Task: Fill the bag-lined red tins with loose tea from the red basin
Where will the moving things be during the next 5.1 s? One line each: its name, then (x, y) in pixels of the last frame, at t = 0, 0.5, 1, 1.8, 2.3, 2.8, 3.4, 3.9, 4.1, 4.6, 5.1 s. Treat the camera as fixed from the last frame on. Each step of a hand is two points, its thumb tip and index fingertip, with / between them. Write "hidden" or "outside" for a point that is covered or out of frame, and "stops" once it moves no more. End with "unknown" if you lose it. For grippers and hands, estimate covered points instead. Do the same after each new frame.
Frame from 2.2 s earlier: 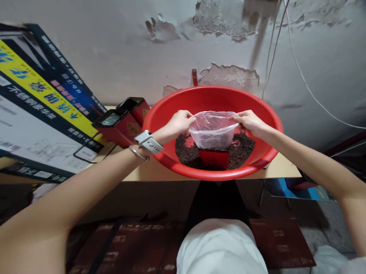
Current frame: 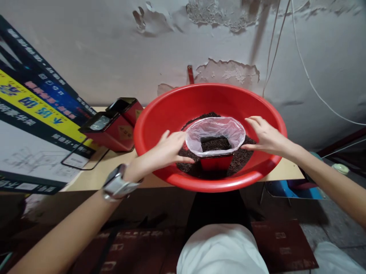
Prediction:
clear plastic liner bag: (215, 136) (206, 138) (217, 148) (225, 146) (225, 147) (220, 145) (213, 149) (212, 149) (211, 149) (210, 148) hidden
black tin lid with gold emblem: hidden hidden hidden hidden hidden hidden (244, 139) (220, 140) (221, 140) (205, 124) (221, 145)
left hand: (195, 160)/(195, 139) (229, 144)/(227, 140) (224, 142)/(222, 138) (227, 149)/(230, 147) (225, 141)/(226, 142) (228, 154)/(229, 156) (203, 109)/(204, 112) (219, 157)/(221, 131) (220, 153)/(221, 129) (210, 134)/(203, 113) (219, 162)/(227, 142)
right hand: (242, 144)/(241, 120) (204, 141)/(204, 135) (219, 142)/(208, 141) (256, 122)/(253, 121) (287, 151)/(284, 150) (262, 169)/(263, 163) (265, 117)/(263, 125) (232, 140)/(232, 141) (239, 139)/(238, 140) (218, 148)/(216, 150) (246, 115)/(240, 118)

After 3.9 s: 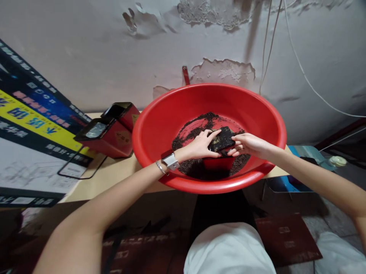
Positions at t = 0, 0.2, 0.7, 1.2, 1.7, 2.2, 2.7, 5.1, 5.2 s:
red tea tin: (218, 161) (218, 161) (218, 161) (218, 161) (218, 161) (217, 154) outside hidden hidden
black tin lid with gold emblem: (220, 140) (221, 140) (204, 124) (222, 145) (221, 147) (217, 136) outside hidden hidden
red tea tin: (110, 139) (110, 139) (110, 139) (110, 139) (110, 139) (110, 139) hidden hidden (148, 91)
glossy black tin lid: (94, 130) (94, 130) (94, 130) (94, 130) (94, 130) (94, 130) hidden hidden (109, 53)
left hand: (221, 157)/(221, 131) (221, 153)/(221, 129) (210, 135)/(202, 114) (221, 162)/(228, 141) (215, 171)/(226, 143) (187, 117)/(191, 115) (187, 118)/(186, 113) unknown
right hand: (233, 139)/(233, 141) (240, 137)/(238, 139) (219, 148)/(217, 150) (245, 114)/(239, 117) (225, 147)/(221, 133) (227, 152)/(224, 126) outside (326, 161)/(336, 155) (317, 156)/(324, 149)

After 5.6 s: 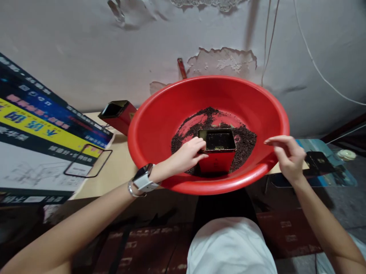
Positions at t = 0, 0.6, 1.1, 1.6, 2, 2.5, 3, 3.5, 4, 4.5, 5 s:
red tea tin: (217, 158) (219, 151) (232, 139) (227, 148) (209, 162) (183, 136) (215, 158) (206, 130) (206, 150) (211, 153) (217, 157)
glossy black tin lid: (217, 140) (220, 139) (234, 124) (224, 134) (207, 150) (181, 119) (213, 144) (203, 116) (203, 135) (214, 142) (255, 106)
left hand: (209, 155)/(201, 156) (192, 101)/(194, 104) (192, 108)/(194, 108) (186, 103)/(188, 101) (181, 97)/(183, 94) (168, 91)/(169, 87) (164, 87)/(161, 81) (171, 91)/(166, 86) (173, 92)/(171, 86) unknown
right hand: (275, 145)/(269, 140) (215, 158)/(213, 151) (231, 138)/(229, 132) (233, 147)/(230, 145) (211, 166)/(209, 165) (176, 131)/(174, 129) (217, 162)/(217, 161) (205, 131)/(204, 127) (208, 152)/(205, 149) (219, 143)/(221, 140) (266, 115)/(271, 108)

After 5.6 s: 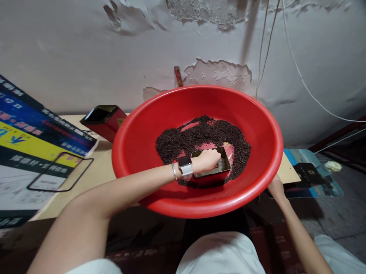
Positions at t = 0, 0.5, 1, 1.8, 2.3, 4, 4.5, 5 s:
clear plastic liner bag: (214, 165) (215, 163) (215, 162) (213, 156) (211, 160) (208, 162) (212, 167) (212, 168)
left hand: (218, 163)/(216, 162) (230, 148)/(228, 154) (206, 160)/(208, 159) (206, 158)/(200, 158) (200, 174)/(205, 151) (183, 155)/(186, 156) (203, 155)/(203, 159) (188, 142)/(187, 144)
right hand: (267, 174)/(264, 168) (237, 159)/(231, 142) (243, 155)/(238, 164) (234, 163)/(226, 153) (230, 173)/(220, 151) (217, 171)/(212, 175) (203, 167)/(201, 166) (205, 168)/(199, 167)

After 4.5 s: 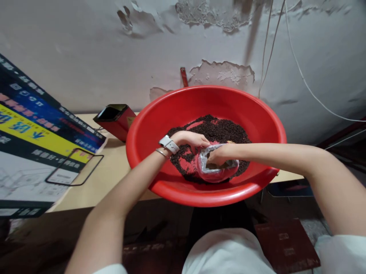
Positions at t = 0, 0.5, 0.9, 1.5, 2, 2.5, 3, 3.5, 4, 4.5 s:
left hand: (210, 151)/(210, 155) (194, 140)/(193, 142) (182, 127)/(176, 125) (177, 131)/(172, 129) (200, 120)/(205, 121) unknown
right hand: (209, 162)/(207, 162) (211, 163)/(205, 163) (228, 116)/(230, 115) (228, 121)/(229, 118) (212, 119)/(212, 118) (212, 107)/(211, 107) (222, 121)/(221, 122) (220, 128)/(222, 127) (223, 130)/(222, 133) (222, 127)/(222, 132)

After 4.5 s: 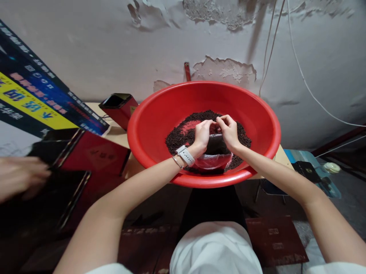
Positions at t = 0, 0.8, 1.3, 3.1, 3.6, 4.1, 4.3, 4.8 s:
left hand: (213, 122)/(217, 125) (196, 115)/(197, 118) (195, 121)/(195, 125) (194, 130)/(191, 131) (196, 133)/(194, 134) (199, 132)/(199, 133) stops
right hand: (217, 117)/(218, 123) (221, 127)/(224, 125) (204, 140)/(202, 129) (226, 127)/(228, 125) unknown

